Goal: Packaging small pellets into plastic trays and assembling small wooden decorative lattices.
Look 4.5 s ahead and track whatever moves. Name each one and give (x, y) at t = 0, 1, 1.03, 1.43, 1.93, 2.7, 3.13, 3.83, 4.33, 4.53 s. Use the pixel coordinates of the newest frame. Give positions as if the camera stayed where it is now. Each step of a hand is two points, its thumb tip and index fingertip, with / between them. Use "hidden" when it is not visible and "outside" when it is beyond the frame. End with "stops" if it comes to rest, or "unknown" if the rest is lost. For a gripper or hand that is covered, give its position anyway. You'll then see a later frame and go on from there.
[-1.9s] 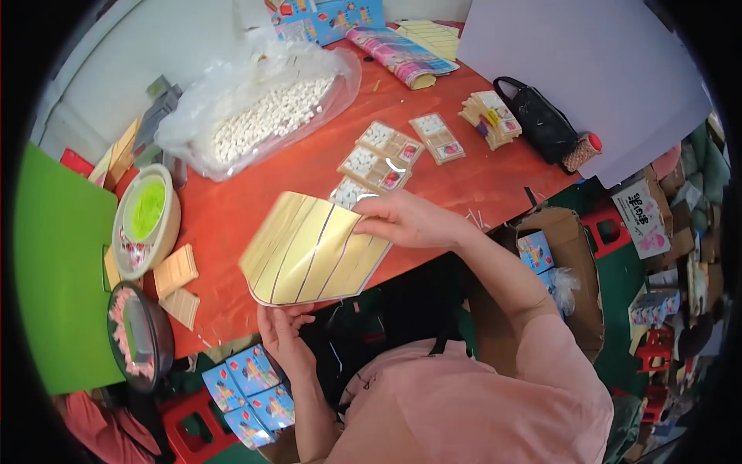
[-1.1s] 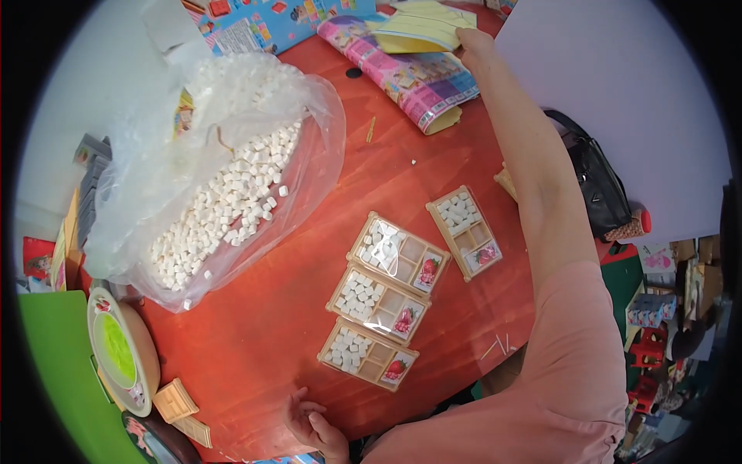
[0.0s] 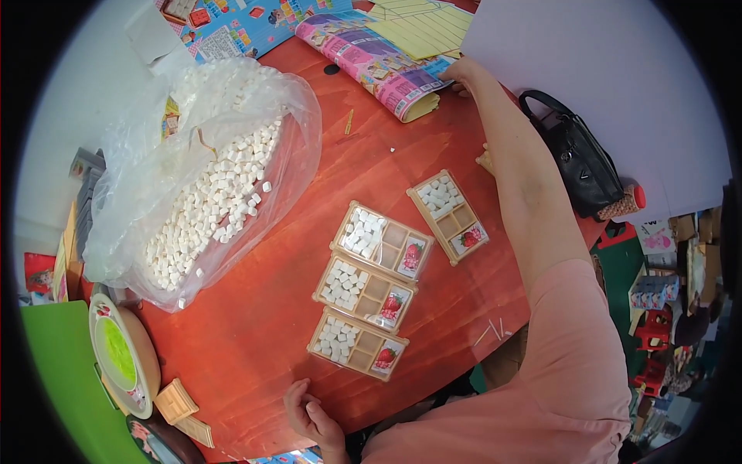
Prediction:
stack of colorful label sheets: (377, 61) (370, 61) (376, 59) (428, 72) (428, 72) (327, 44) (372, 52) (378, 49) (543, 204) hidden
colorful label sheet: hidden hidden hidden (330, 32) (315, 62) (293, 94) (306, 76) (263, 115) (162, 350) (103, 321)
left hand: (307, 400)/(307, 384) (279, 368)/(295, 358) (274, 354)/(293, 344) (344, 43)/(341, 59) (304, 59)/(318, 79) (279, 108)/(287, 116) (277, 80)/(290, 89) (141, 120)/(167, 120) unknown
right hand: (433, 78)/(447, 75) (420, 41)/(426, 39) (422, 38)/(424, 37) (343, 78)/(354, 70) (324, 115)/(340, 107) (379, 57)/(389, 60) (394, 83)/(392, 59) (402, 98)/(392, 82) (200, 224)/(184, 116) (646, 265)/(398, 53)

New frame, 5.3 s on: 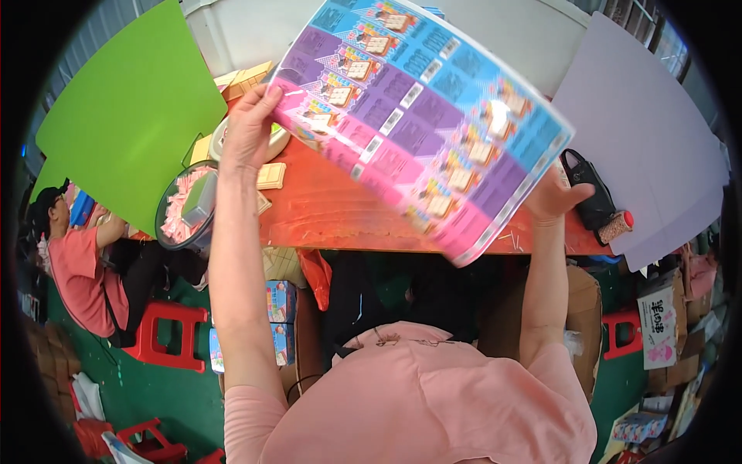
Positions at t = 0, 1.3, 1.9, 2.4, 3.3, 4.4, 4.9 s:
colorful label sheet: (417, 122) (507, 176) (450, 171) (425, 205) (413, 219) (362, 261) (339, 216)
left hand: (274, 90)/(282, 85) (411, 158)/(454, 178) (366, 168)/(371, 150) (351, 175)/(331, 147) (337, 208)/(328, 200) (268, 249)/(272, 247) (316, 267)/(318, 269)
right hand: (597, 188)/(536, 124) (564, 158)/(541, 134) (544, 156)/(533, 154) (523, 176)/(520, 159) (525, 214)/(526, 202) (429, 190)/(420, 194) (306, 199)/(306, 177)

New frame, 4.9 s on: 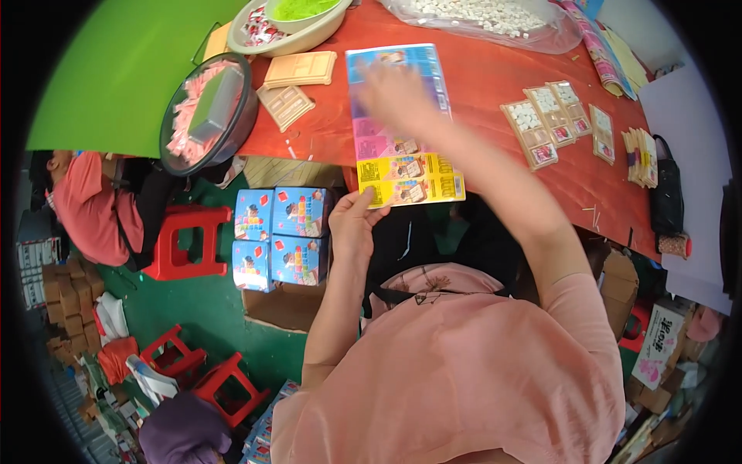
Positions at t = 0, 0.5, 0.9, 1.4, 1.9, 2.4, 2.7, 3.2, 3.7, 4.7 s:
colorful label sheet: (403, 128) (396, 100) (413, 106) (425, 114) (427, 121) (424, 120) (424, 119) (428, 102) (443, 109) (443, 109)
tan tray of white pellets: (529, 133) (529, 133) (526, 129) (523, 127) (523, 127) (523, 127) (523, 127) (523, 127) (523, 127) (512, 166)
yellow label strip: (412, 193) (401, 164) (429, 161) (442, 171) (443, 170) (441, 166) (441, 169) (436, 140) (567, 137) (477, 155)
yellow label strip: (407, 168) (397, 143) (422, 141) (435, 142) (436, 143) (435, 143) (435, 144) (427, 124) stops
left hand: (366, 189)/(368, 190) (369, 162)/(371, 164) (391, 171)/(374, 170) (397, 191)/(400, 184) (401, 184)/(405, 182) (398, 187)/(401, 185) (398, 188)/(403, 185) (377, 159)/(383, 159) (415, 153)/(404, 143) (434, 139)/(442, 141)
right hand: (361, 100)/(364, 71) (370, 73)/(372, 56) (516, 143)/(529, 130) (425, 166)/(419, 158) (410, 182)/(408, 176) (408, 185)/(408, 180) (406, 183)/(408, 179) (486, 111)/(476, 109) (565, 142)/(568, 140) (521, 143)/(521, 119)

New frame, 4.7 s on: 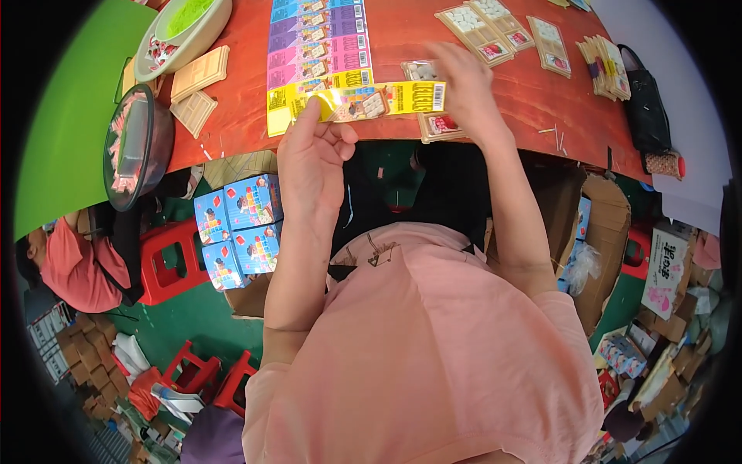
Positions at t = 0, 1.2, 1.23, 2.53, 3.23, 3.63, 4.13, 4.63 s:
tan tray of white pellets: (432, 101) (438, 102) (438, 102) (416, 138) (439, 126) (423, 137) (429, 211) (459, 263)
yellow label strip: (369, 101) (434, 97) (434, 97) (408, 148) (438, 139) (432, 152) (436, 194) (451, 226)
left hand: (310, 101)/(325, 100) (395, 90)/(397, 101) (396, 92)/(397, 103) (410, 149)/(411, 146) (396, 152)/(385, 155) (415, 160)/(413, 147) (415, 209)/(428, 194) (428, 233)/(458, 222)
right hand: (435, 72)/(428, 47) (473, 80)/(471, 67) (472, 82)/(470, 70) (456, 143)/(437, 133) (452, 143)/(447, 133) (444, 155)/(439, 142) (479, 192)/(465, 192) (469, 234)/(467, 226)

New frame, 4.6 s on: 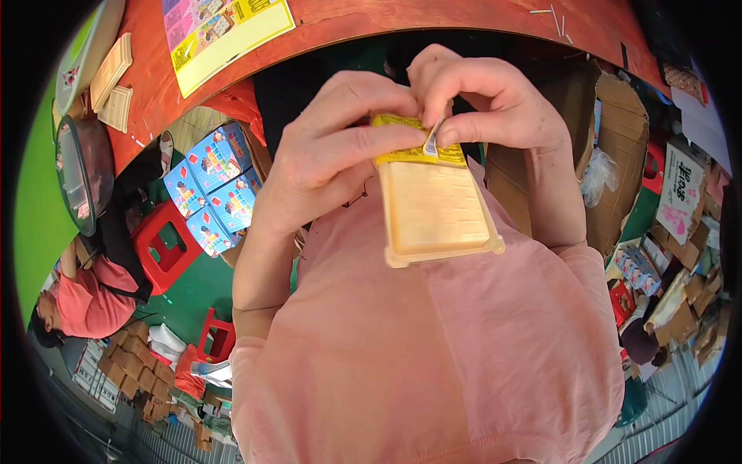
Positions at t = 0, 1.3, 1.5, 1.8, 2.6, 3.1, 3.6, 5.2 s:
colorful label sheet: (224, 28) (224, 28) (224, 28) (224, 28) (224, 28) outside (264, 4) (193, 18)
yellow label strip: (223, 23) (223, 23) (223, 23) (223, 23) (223, 23) (246, 47) (248, 52) outside
left hand: (388, 153)/(425, 133) (473, 9)/outside (450, 11)/outside (428, 6)/outside (206, 76)/(185, 93) (229, 98)/(231, 97) (238, 102)/(228, 92) (174, 101)/(172, 102)

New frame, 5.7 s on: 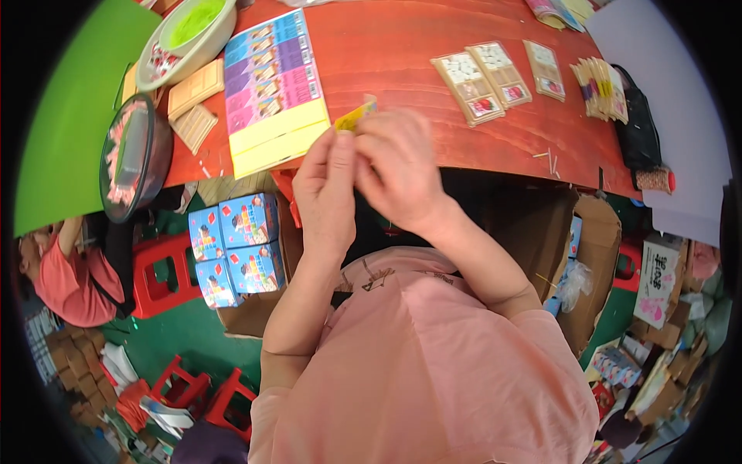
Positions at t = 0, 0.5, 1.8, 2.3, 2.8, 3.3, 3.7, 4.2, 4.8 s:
tan tray of white pellets: (467, 88) (453, 86) (428, 114) (428, 114) (407, 161) (403, 162) (413, 149) (415, 150) (415, 173)
yellow label strip: (357, 116) (315, 105) (420, 116) (424, 117) (405, 167) (402, 169) (414, 165) (423, 167) (426, 187)
left hand: (334, 139)/(343, 126) (260, 131)/(274, 122) (389, 117)/(384, 120) (396, 119)/(389, 121) (375, 184)/(363, 178) (399, 174)/(401, 171) (411, 172)/(412, 164) (401, 174)/(393, 160) (413, 199)/(419, 182)
right hand: (367, 147)/(362, 139) (438, 92)/(447, 76) (464, 101)/(458, 99) (464, 109)/(456, 104) (446, 164)/(434, 154) (448, 162)/(443, 142) (436, 169)/(426, 157) (438, 171)/(431, 158) unknown

